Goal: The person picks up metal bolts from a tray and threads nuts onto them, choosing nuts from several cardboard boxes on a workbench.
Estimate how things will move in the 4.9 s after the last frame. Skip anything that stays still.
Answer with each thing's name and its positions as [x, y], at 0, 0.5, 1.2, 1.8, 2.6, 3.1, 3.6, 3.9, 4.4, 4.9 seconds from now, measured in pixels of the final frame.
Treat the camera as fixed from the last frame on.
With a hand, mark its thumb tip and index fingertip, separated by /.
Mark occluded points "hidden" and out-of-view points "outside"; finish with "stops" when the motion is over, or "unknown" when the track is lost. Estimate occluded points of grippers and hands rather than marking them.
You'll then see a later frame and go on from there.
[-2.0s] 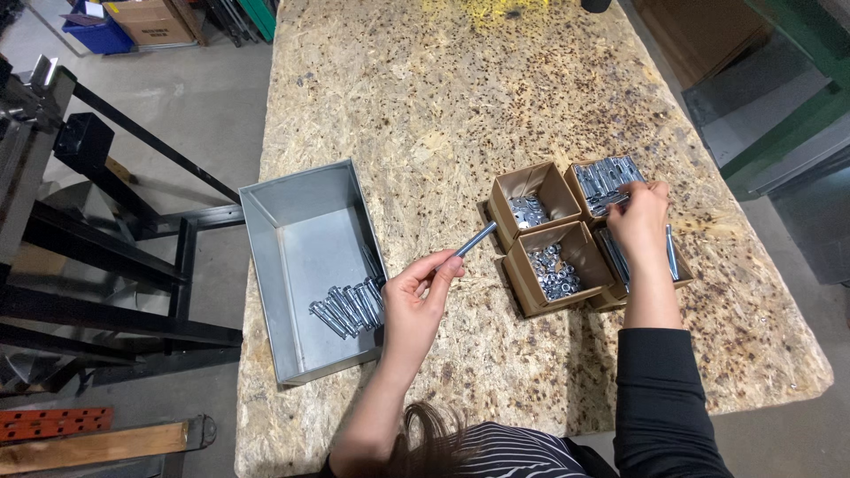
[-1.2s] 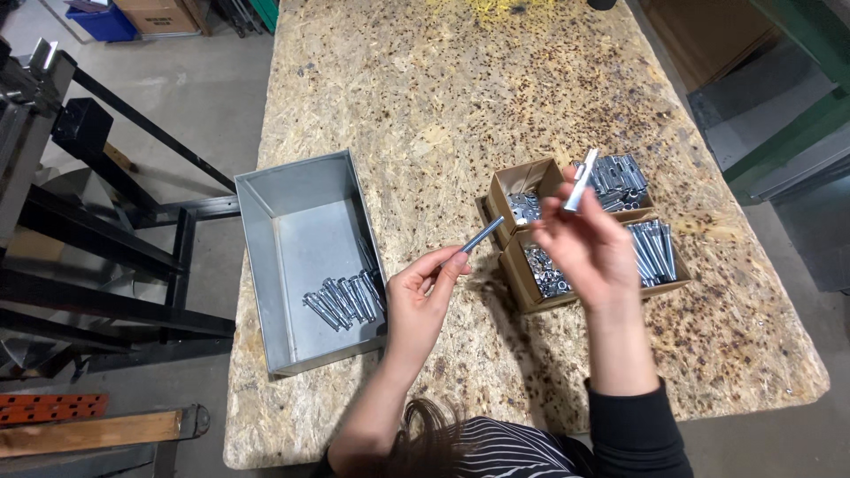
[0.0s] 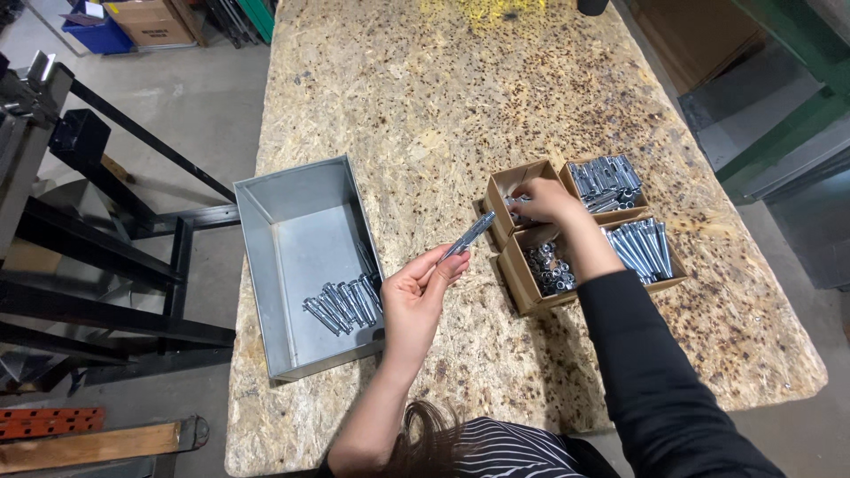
long steel bolt: [464, 242] [457, 240] [460, 242] [457, 241] [463, 243] [467, 242] [465, 243] [468, 245] [467, 245] [478, 253]
slotted metal sleeve: [467, 238] [461, 236] [464, 237] [461, 237] [465, 240] [469, 239] [468, 241] [471, 242] [470, 243] [480, 250]
flat metal washer: hidden hidden hidden [510, 172] [485, 223] [488, 223] [487, 224] [490, 226] [489, 226] [502, 236]
steel hex nut: hidden hidden hidden hidden hidden hidden hidden hidden [550, 249] [518, 234]
right hand: [508, 209]/[510, 199] [515, 205]/[512, 205] [519, 198]/[516, 203] [517, 177]/[512, 170] [526, 239]/[527, 205] [534, 272]/[534, 255] [546, 267]/[545, 259] [552, 263]/[551, 260] [537, 259]/[537, 252] [521, 245]/[517, 223]

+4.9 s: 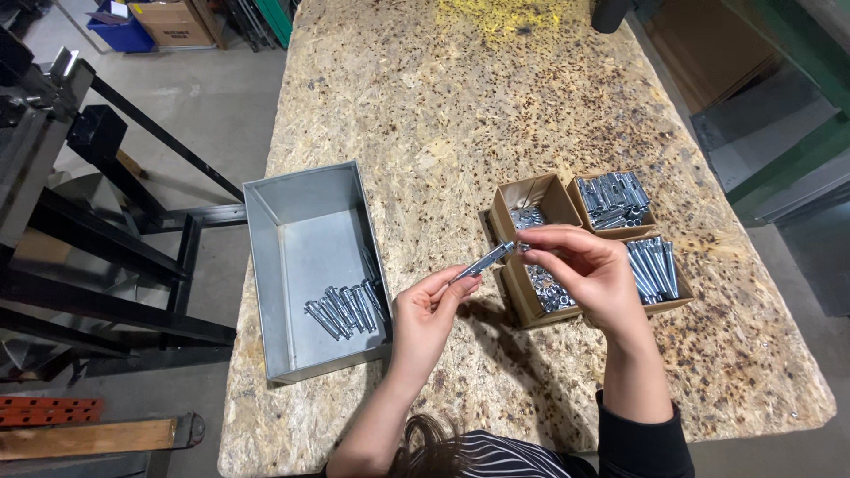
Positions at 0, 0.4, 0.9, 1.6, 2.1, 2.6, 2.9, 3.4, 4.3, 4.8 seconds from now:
long steel bolt: [482, 264] [481, 267] [483, 272] [486, 273] [484, 271] [485, 273] [491, 274] [482, 272] [493, 276] [320, 264]
slotted metal sleeve: [485, 262] [484, 264] [488, 270] [490, 271] [488, 270] [489, 271] [494, 273] [486, 270] [493, 276] [320, 266]
flat metal washer: [507, 248] [506, 251] [511, 261] [514, 261] [511, 260] [513, 262] [518, 264] [509, 260] [517, 262] [319, 253]
steel hex nut: [523, 247] [517, 248] [517, 257] [520, 260] [518, 258] [517, 259] [523, 263] [515, 258] [520, 260] [319, 249]
left hand: [471, 279]/[471, 264] [466, 285]/[467, 268] [470, 289]/[471, 273] [473, 290]/[472, 274] [469, 292]/[468, 273] [472, 290]/[471, 272] [474, 291]/[473, 274] [467, 287]/[466, 270] [484, 291]/[486, 269] [334, 278]/[321, 278]
right hand: [525, 259]/[522, 236] [522, 257]/[517, 240] [520, 260]/[513, 243] [533, 249]/[520, 266] [533, 255]/[516, 257] [541, 259]/[521, 271] [531, 261]/[520, 257] [525, 264]/[515, 262] [525, 247]/[519, 259] [517, 265]/[517, 253]

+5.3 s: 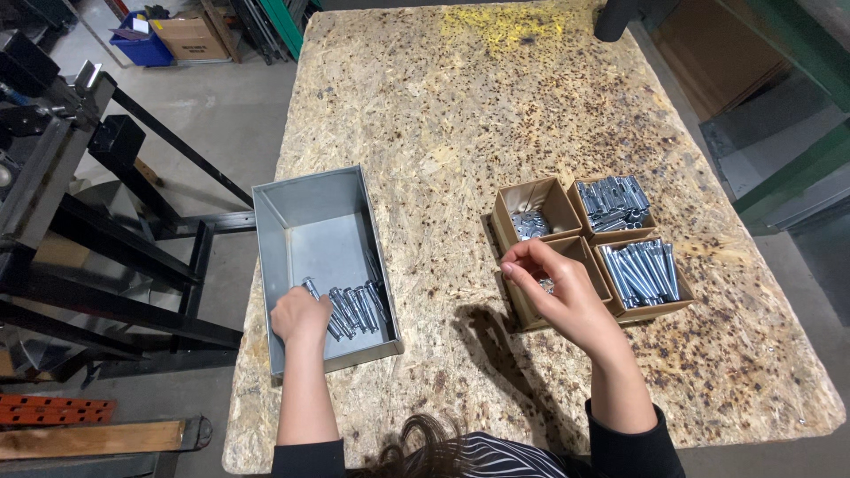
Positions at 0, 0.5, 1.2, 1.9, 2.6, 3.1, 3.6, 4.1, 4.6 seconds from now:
long steel bolt: hidden hidden hidden hidden hidden [528, 232] [453, 254] [474, 263] [463, 246]
left hand: [320, 300]/[311, 305] [327, 300]/[299, 309] [401, 262]/[395, 248] [434, 270]/[431, 254] [450, 274]/[448, 258] [470, 270]/[466, 246] [459, 257]/[468, 246] [470, 274]/[467, 252] [463, 272]/[456, 259]
right hand: [503, 272]/[500, 267] [499, 280]/[496, 279] [607, 217]/[620, 212] [640, 255]/[663, 244] [684, 245]/[683, 238] [557, 226]/[555, 211] [481, 258]/[474, 252] [471, 264]/[475, 248] [604, 191]/[616, 179]

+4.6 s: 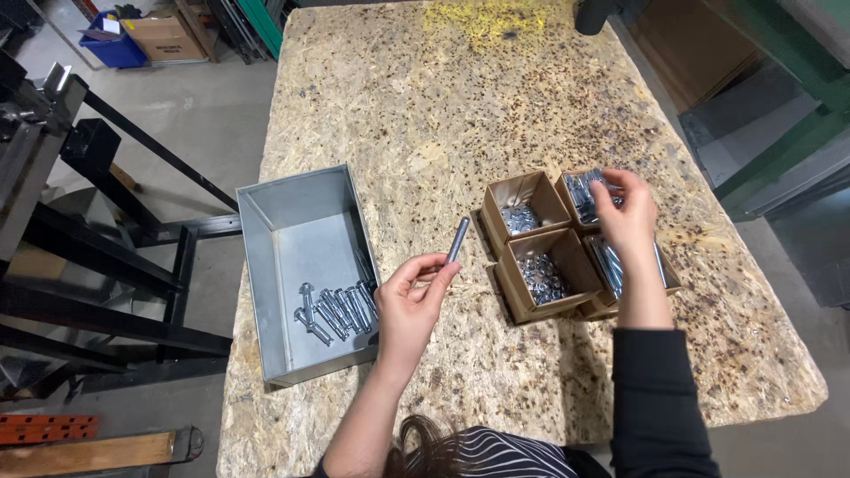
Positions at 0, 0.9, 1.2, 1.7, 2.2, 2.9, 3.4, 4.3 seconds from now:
long steel bolt: [456, 244] [452, 244] [452, 244] [451, 243] [471, 250] [475, 257] [477, 260] [441, 253]
slotted metal sleeve: hidden hidden hidden [647, 161] [526, 221] [526, 219] [484, 254] [444, 249]
left hand: [457, 271]/[449, 258] [453, 270]/[446, 260] [453, 270]/[446, 260] [450, 273]/[445, 257] [471, 274]/[466, 262] [473, 278]/[468, 263] [478, 281]/[465, 256] [441, 269]/[435, 251]
right hand: [592, 184]/[604, 172] [622, 173]/[620, 169] [617, 189]/[606, 169] [640, 177]/[637, 159] [537, 224]/[537, 202] [541, 223]/[549, 189] [478, 266]/[480, 240] [508, 218]/[502, 204]

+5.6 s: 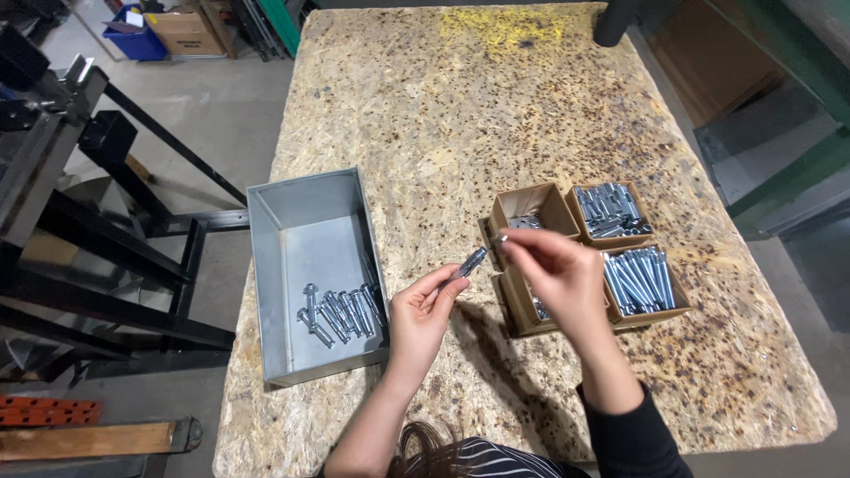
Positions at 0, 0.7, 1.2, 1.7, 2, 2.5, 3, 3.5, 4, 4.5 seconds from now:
flat metal washer: [503, 239] [480, 261] stops
right hand: [505, 248]/[499, 234] [486, 286]/[477, 267] [540, 299]/[547, 278] [535, 295]/[533, 268] [537, 290]/[534, 268] [540, 293]/[539, 286] [537, 293]/[538, 291] [532, 296]/[533, 289] [534, 293]/[535, 293] [535, 290]/[540, 272]

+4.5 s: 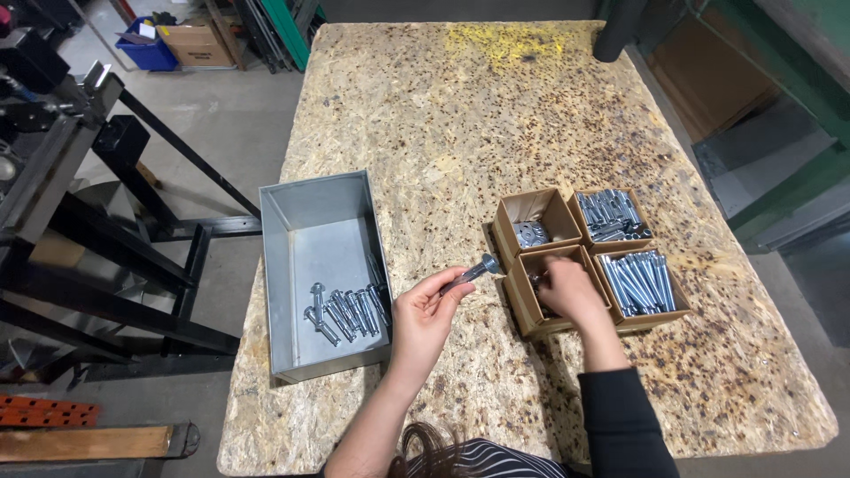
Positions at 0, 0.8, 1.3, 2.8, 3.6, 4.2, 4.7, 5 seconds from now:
long steel bolt: [471, 274] [475, 277] [477, 281] [477, 284] [478, 283] [481, 281] [404, 265] [308, 292]
slotted metal sleeve: [475, 271] [477, 276] [481, 280] [480, 283] [481, 281] [483, 281] [404, 265] [308, 293]
flat metal washer: [490, 263] [493, 269] [495, 274] [498, 279] [498, 277] [500, 273] [412, 254] [306, 283]
steel hex nut: hidden [501, 265] [502, 271] [504, 277] [505, 275] [505, 270] [415, 252] [306, 280]
left hand: [469, 287]/[464, 267] [469, 290]/[466, 272] [472, 292]/[469, 275] [472, 295]/[468, 278] [470, 293]/[468, 275] [472, 293]/[470, 276] [410, 279]/[408, 267] [313, 303]/[308, 306]
right hand: [537, 294]/[542, 277] [502, 269]/[492, 252] [503, 278]/[493, 259] [508, 273]/[504, 288] [503, 287]/[502, 274] [505, 279]/[503, 277] [502, 276]/[494, 263] [514, 271]/[509, 260]

